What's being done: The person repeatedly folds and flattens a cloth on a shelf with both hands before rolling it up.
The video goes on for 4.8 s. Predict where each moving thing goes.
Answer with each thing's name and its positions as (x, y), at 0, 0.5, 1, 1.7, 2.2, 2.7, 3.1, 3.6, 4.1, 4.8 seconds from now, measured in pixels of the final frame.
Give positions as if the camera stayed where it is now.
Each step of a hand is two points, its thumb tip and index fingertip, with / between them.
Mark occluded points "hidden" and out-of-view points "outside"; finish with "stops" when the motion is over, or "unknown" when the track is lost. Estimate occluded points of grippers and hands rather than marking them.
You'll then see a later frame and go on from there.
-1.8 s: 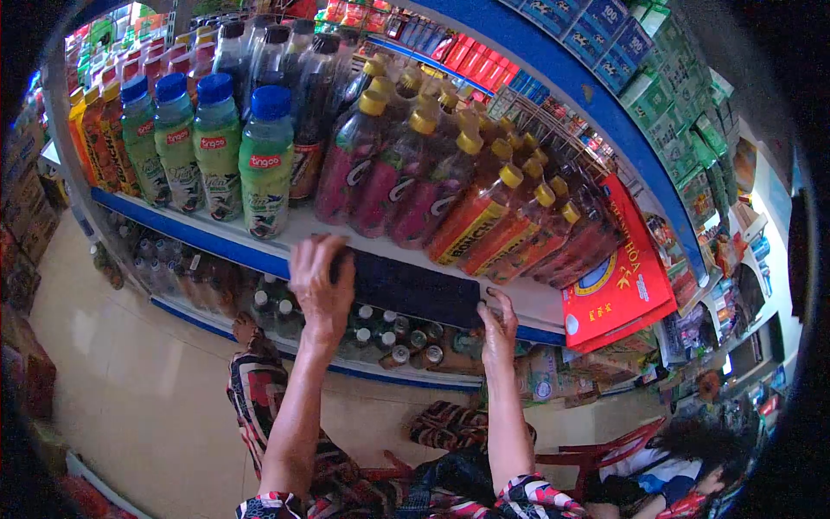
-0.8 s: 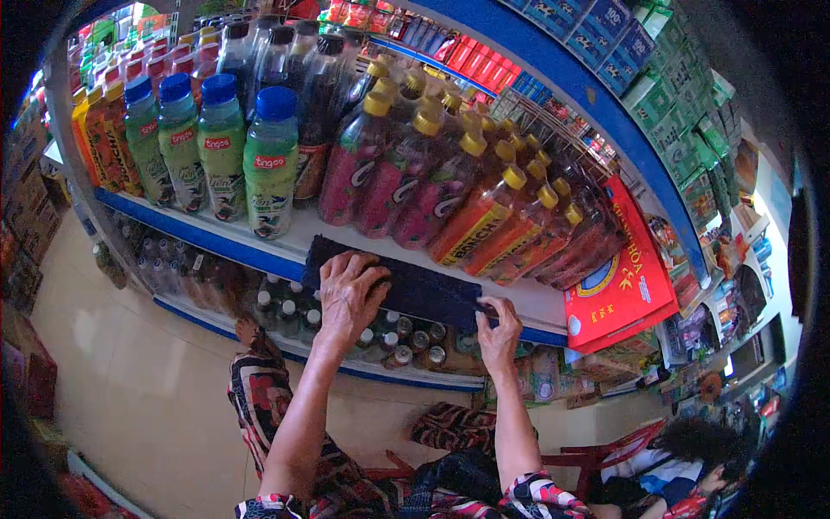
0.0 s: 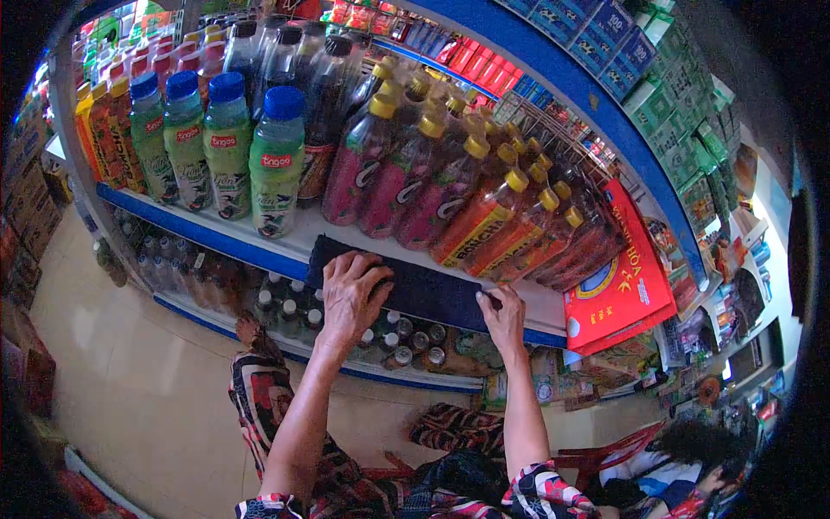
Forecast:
dark blue cloth: (403, 285) (403, 283) (404, 284) (419, 305) (434, 302) (433, 295) (439, 290) (440, 295) (438, 293) (432, 293)
left hand: (388, 287)/(387, 272) (387, 287)/(387, 272) (385, 303)/(395, 272) (357, 302)/(376, 279) (358, 272)/(352, 252) (362, 267)/(367, 257) (404, 313)/(417, 280) (395, 306)/(415, 285) (385, 301)/(409, 280) (377, 295)/(400, 276)
right hand: (478, 296)/(484, 293) (476, 306)/(481, 286) (454, 317)/(451, 287) (480, 348)/(480, 330) (505, 308)/(513, 292) (457, 331)/(462, 300) (469, 316)/(466, 289) (465, 328)/(467, 302) (452, 330)/(463, 298) (655, 490)/outside

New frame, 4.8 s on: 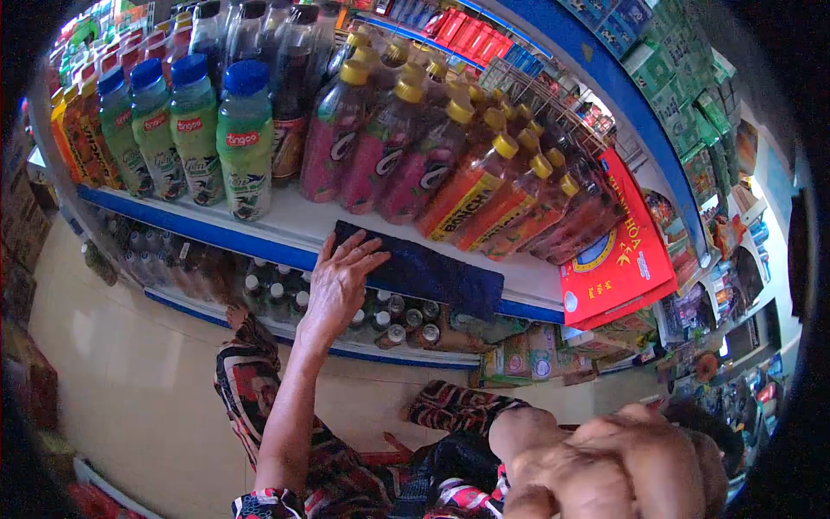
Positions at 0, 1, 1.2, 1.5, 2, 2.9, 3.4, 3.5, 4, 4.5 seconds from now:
dark blue cloth: (419, 270) (426, 271) (426, 272) (427, 273) (424, 272) (375, 249) (358, 249) (360, 252) (390, 273) (399, 275)
left hand: (360, 274)/(384, 253) (355, 273)/(382, 252) (357, 271)/(385, 252) (358, 269)/(384, 252) (354, 273)/(383, 253) (308, 251)/(325, 227) (291, 251)/(304, 232) (292, 256)/(307, 233) (325, 268)/(325, 247) (322, 253)/(308, 228)

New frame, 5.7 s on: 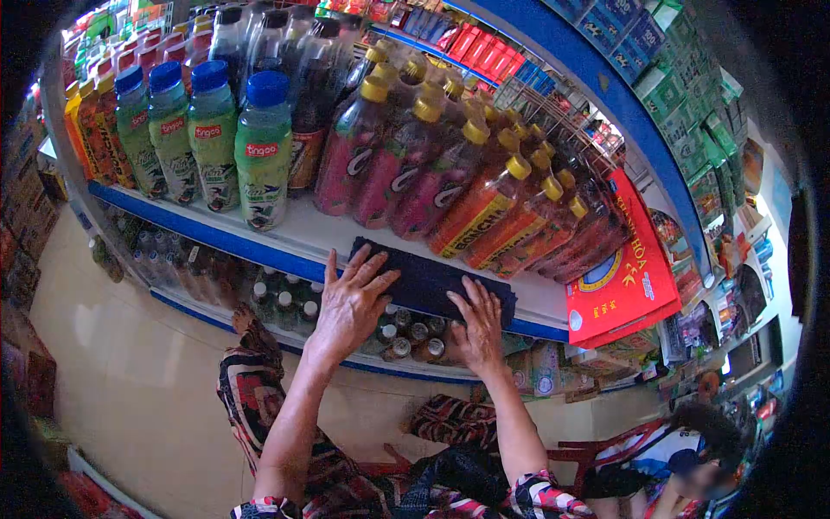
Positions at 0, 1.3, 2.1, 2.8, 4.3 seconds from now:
dark blue cloth: (433, 285) (517, 296) (485, 289) (439, 276) (368, 250)
left hand: (381, 301)/(395, 272) (386, 307)/(395, 284) (384, 309)/(395, 281) (372, 284)/(374, 246) unknown
right hand: (453, 323)/(451, 292) (542, 304)/(544, 298) (456, 306)/(477, 280) (396, 311)/(407, 271) (375, 301)/(368, 260)

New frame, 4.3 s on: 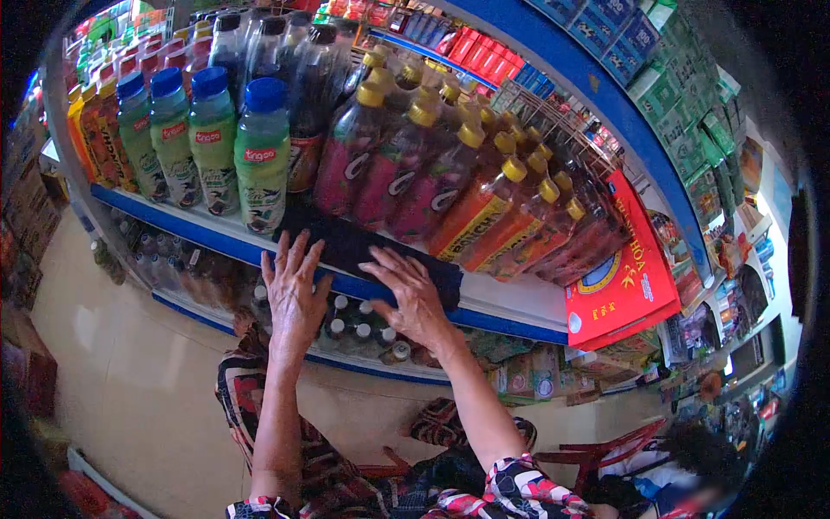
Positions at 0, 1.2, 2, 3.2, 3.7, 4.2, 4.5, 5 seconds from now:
dark blue cloth: (366, 253) (452, 286) (504, 296) (490, 292) (460, 295) (452, 302) (452, 297) (421, 278)
right hand: (373, 304)/(365, 263) (488, 319)/(479, 300) (537, 314)/(531, 302) (503, 321)/(516, 299) (479, 337)/(488, 305) (500, 334)/(499, 308) (515, 318)/(520, 304) (500, 296)/(512, 274)

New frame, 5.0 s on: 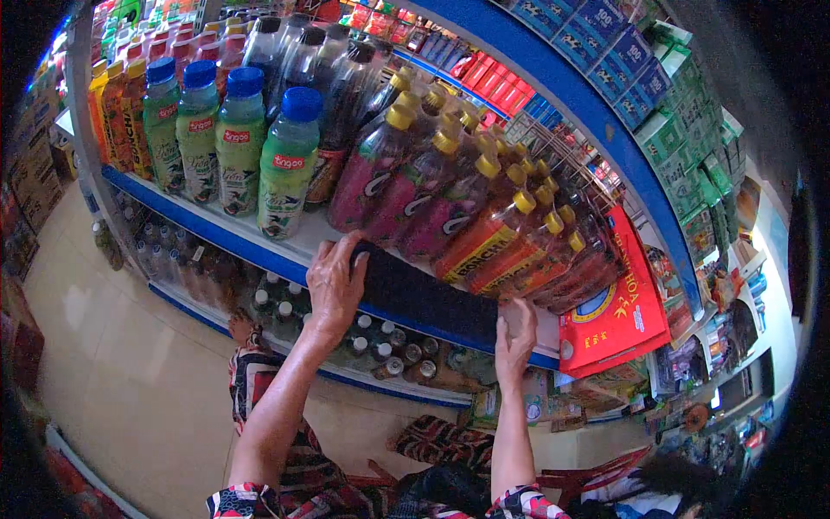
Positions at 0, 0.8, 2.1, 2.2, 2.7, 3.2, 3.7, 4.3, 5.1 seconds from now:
dark blue cloth: (428, 297) (408, 284) (389, 277) (400, 282) (454, 302) (476, 312) (498, 321) (504, 318) (482, 313)
left hand: (362, 258)/(359, 233) (397, 312)/(400, 280) (376, 298)/(376, 270) (379, 303)/(382, 277) (399, 325)/(411, 297) (424, 345)/(444, 318) (442, 356)/(464, 332) (450, 362)/(471, 342) (429, 326)/(431, 307)
right hand: (500, 319)/(513, 300) (430, 336)/(441, 302) (429, 327)/(429, 300) (445, 330)/(444, 307) (498, 331)/(493, 325) (488, 325)/(507, 311) (511, 332)/(526, 317) (522, 324)/(534, 308) (497, 337)/(513, 316)

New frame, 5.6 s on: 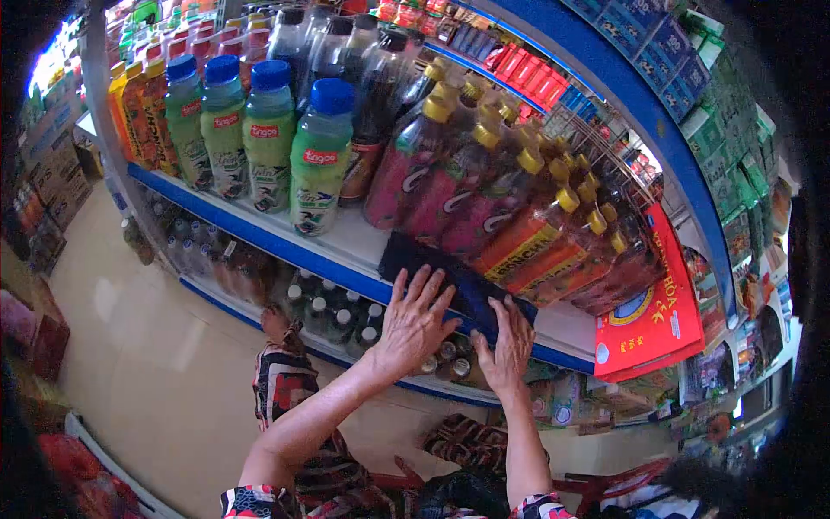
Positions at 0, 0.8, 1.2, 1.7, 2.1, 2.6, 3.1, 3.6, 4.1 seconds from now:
dark blue cloth: (455, 285) (414, 272) (428, 282) (457, 298) (476, 307) (498, 304) (502, 281) (537, 274) (529, 280)
left hand: (454, 322)/(450, 287) (396, 276)/(388, 250) (403, 296)/(399, 261) (390, 296)/(400, 261) (392, 300)/(411, 277) (427, 299)/(429, 280) (430, 290)/(425, 269) (469, 317)/(461, 301) (473, 346)/(462, 329)
right hand: (473, 335)/(495, 299) (465, 332)/(458, 301) (494, 337)/(482, 311) (521, 341)/(525, 320) (542, 335)/(547, 320) (558, 314)/(565, 312) (580, 296)/(579, 293) (590, 276)/(615, 250) (543, 280)/(569, 247)

